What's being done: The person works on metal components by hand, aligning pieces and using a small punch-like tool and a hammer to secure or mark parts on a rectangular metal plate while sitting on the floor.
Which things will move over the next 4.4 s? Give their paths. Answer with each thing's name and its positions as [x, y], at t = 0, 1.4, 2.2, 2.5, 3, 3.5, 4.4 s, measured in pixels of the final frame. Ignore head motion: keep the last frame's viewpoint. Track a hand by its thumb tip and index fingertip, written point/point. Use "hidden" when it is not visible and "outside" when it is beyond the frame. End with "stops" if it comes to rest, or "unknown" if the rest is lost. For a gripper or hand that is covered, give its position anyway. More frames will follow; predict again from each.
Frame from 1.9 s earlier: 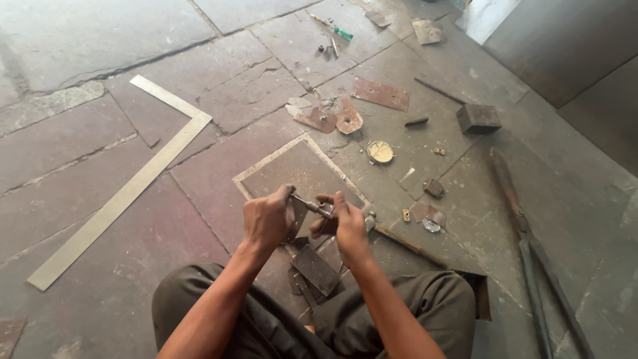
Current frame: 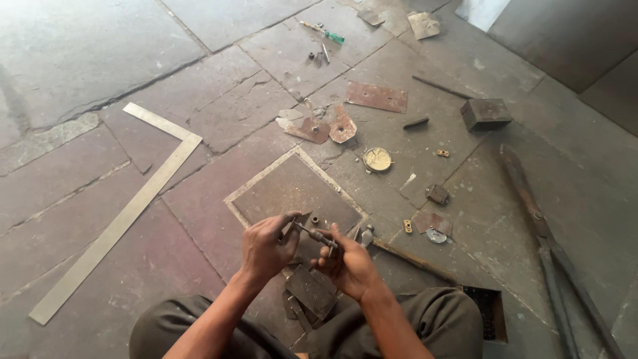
rectangular metal plate with holes: [290, 239] [298, 274] [305, 281] [302, 284] [304, 285] [302, 278] [311, 269]
T-handle tap wrench: [319, 236] [357, 250] [360, 250] [360, 254] [361, 249] hidden hidden
left hand: [297, 228]/[298, 214] [315, 247]/[300, 259] [322, 253]/[304, 262] [322, 256]/[304, 267] [323, 256]/[304, 272] [319, 251]/[305, 264] [325, 244]/[312, 255]
right hand: [338, 227]/[315, 233] [341, 250]/[342, 244] [343, 253]/[354, 245] [344, 258]/[345, 248] [347, 256]/[347, 246] [349, 258]/[349, 247] [347, 250]/[349, 242]

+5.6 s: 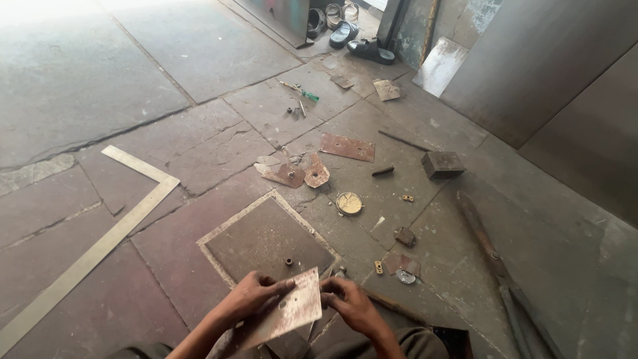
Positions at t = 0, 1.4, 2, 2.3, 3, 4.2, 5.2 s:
rectangular metal plate with holes: [274, 314] [246, 285] [240, 289] [253, 272] [246, 290] [243, 292] [252, 297]
T-handle tap wrench: hidden hidden hidden [278, 276] [276, 271] [268, 266] [268, 268]
left hand: [289, 283]/[279, 298] [250, 267]/[252, 256] [246, 261]/[246, 249] [254, 264]/[250, 257] [251, 257]/[250, 253] [247, 253]/[246, 261] [257, 254]/[256, 259]
right hand: [320, 295]/[322, 292] [270, 271]/[261, 255] [273, 280]/[265, 264] [277, 275]/[272, 264] [280, 280]/[280, 256] [277, 280]/[283, 250] [275, 290]/[283, 252]

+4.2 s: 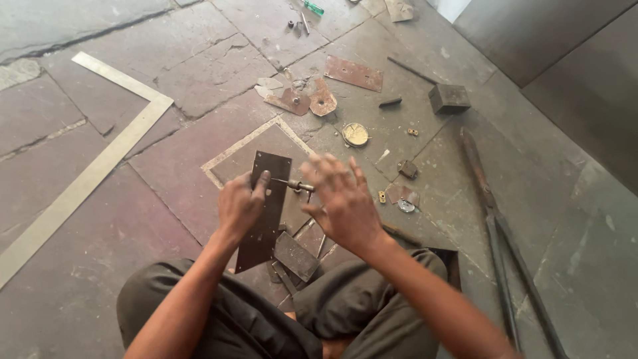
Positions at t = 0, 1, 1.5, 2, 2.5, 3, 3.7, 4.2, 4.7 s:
rectangular metal plate with holes: [264, 210] [272, 215] [269, 209] [271, 215] [266, 215] [276, 196] [269, 217] [268, 219] [272, 215]
T-handle tap wrench: [298, 185] [301, 187] [303, 180] [308, 188] [302, 189] [310, 187] [305, 191] [306, 194] [310, 190]
left hand: [269, 172]/[266, 180] [278, 174]/[274, 179] [274, 170]/[271, 176] [279, 176]/[275, 179] [272, 177]/[265, 176] [281, 177]/[275, 178] [278, 178]/[274, 176] [278, 181]/[276, 176] [282, 179]/[282, 182]
right hand: [308, 199]/[313, 169] [308, 209]/[317, 172] [315, 203]/[326, 167] [313, 193]/[328, 164] [314, 190]/[311, 177] [322, 179]/[316, 177] [318, 196]/[325, 175] [319, 193]/[322, 174] [320, 203]/[325, 189]

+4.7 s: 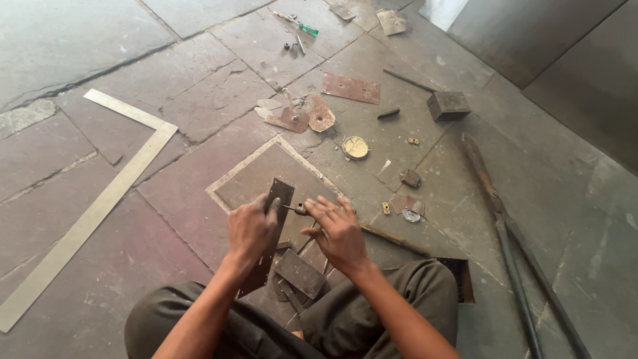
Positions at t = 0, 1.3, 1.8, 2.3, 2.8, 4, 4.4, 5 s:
rectangular metal plate with holes: [267, 236] [298, 223] [295, 221] [284, 230] [298, 239] [296, 242] [299, 243] [303, 245]
T-handle tap wrench: [301, 209] [327, 226] [324, 221] [322, 225] [328, 245] [330, 249] [329, 254] hidden
left hand: [274, 200]/[276, 203] [305, 241]/[302, 198] [303, 235]/[295, 203] [301, 236]/[298, 206] [306, 258]/[306, 226] [307, 263]/[305, 224] [311, 264]/[311, 234] [315, 268]/[314, 235]
right hand: [311, 222]/[316, 207] [345, 210]/[322, 217] [349, 215]/[330, 212] [336, 227]/[324, 225] [311, 249]/[319, 231] [311, 250]/[316, 247] [318, 239]/[319, 239] [317, 244]/[318, 239]

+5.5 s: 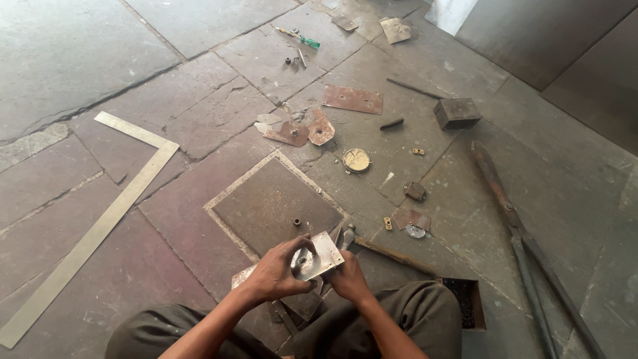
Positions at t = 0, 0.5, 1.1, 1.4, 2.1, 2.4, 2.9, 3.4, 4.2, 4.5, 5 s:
rectangular metal plate with holes: [298, 263] [297, 259] [273, 239] [274, 242] [263, 229] [260, 241] [254, 238] [255, 233] [261, 248] [262, 227] [262, 215]
T-handle tap wrench: hidden [330, 266] [357, 247] [316, 247] [289, 246] [283, 244] [270, 240] [277, 240] [282, 242] [283, 243] [281, 228]
left hand: [310, 286]/[311, 252] [310, 280]/[308, 248] [257, 218]/[264, 222] [265, 217]/[272, 223] [261, 223]/[262, 222] [260, 225]/[263, 221] [258, 218]/[261, 216] [256, 216]/[256, 217] [259, 220]/[263, 220] [262, 217]/[261, 219] [262, 210]/[264, 215]
right hand: [318, 261]/[320, 261] [315, 270]/[320, 262] [357, 232]/[353, 232] [315, 252]/[314, 239] [286, 250]/[282, 237] [287, 258]/[282, 242] [287, 248]/[280, 229] [290, 237]/[284, 220] [284, 255]/[275, 236] [280, 235]/[273, 228] [280, 233]/[275, 222]

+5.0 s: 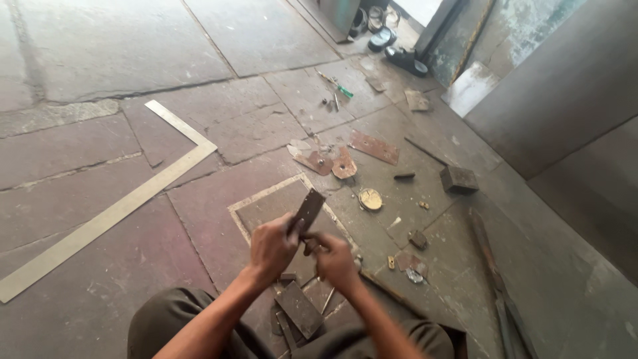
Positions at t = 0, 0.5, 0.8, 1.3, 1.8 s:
rectangular metal plate with holes: [297, 229] [315, 222] [315, 227] [312, 233] [308, 231]
T-handle tap wrench: [313, 245] [342, 239] stops
left hand: [299, 225]/[298, 231] [314, 237]/[319, 229] [316, 240]/[324, 235] [314, 241]/[321, 242] [313, 244]/[313, 227]
right hand: [313, 249]/[307, 239] [350, 234]/[342, 222] [358, 249]/[359, 226] [355, 259]/[359, 228] [357, 246]/[358, 227]

